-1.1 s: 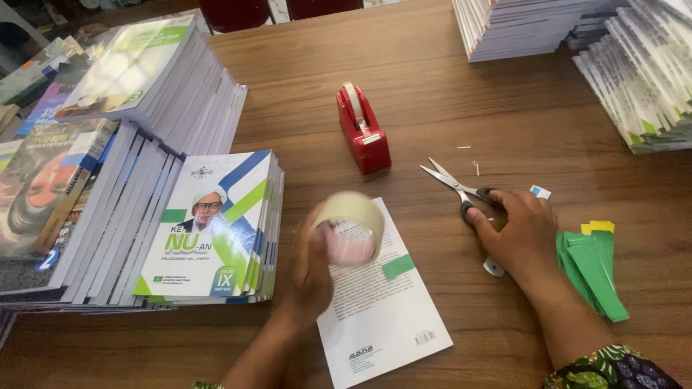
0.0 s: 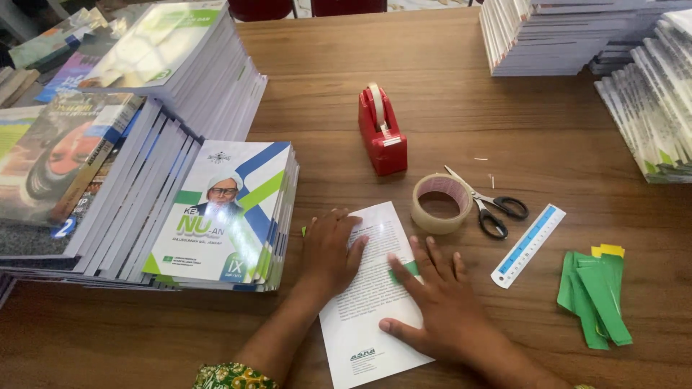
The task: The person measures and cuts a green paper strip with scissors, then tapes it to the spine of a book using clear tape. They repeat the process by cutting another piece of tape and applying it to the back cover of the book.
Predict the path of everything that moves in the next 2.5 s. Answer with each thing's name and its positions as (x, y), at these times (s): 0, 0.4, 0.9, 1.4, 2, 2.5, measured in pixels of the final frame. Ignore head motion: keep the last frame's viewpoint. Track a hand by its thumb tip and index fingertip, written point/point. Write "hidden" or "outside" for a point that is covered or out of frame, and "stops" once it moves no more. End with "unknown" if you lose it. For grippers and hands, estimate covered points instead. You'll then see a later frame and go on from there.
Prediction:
white book with green spine label: (371, 294) (371, 294) (371, 294) (378, 305) (381, 297) (374, 233)
left hand: (362, 239)/(359, 223) (360, 237)/(357, 224) (361, 239)/(359, 225) (358, 239)/(339, 226) (331, 226)/(319, 231) (382, 363)/(354, 260)
right hand: (382, 323)/(389, 256) (387, 327)/(404, 263) (397, 320)/(412, 277) (396, 318)/(412, 274) (419, 291)/(415, 298) (433, 325)/(419, 294)

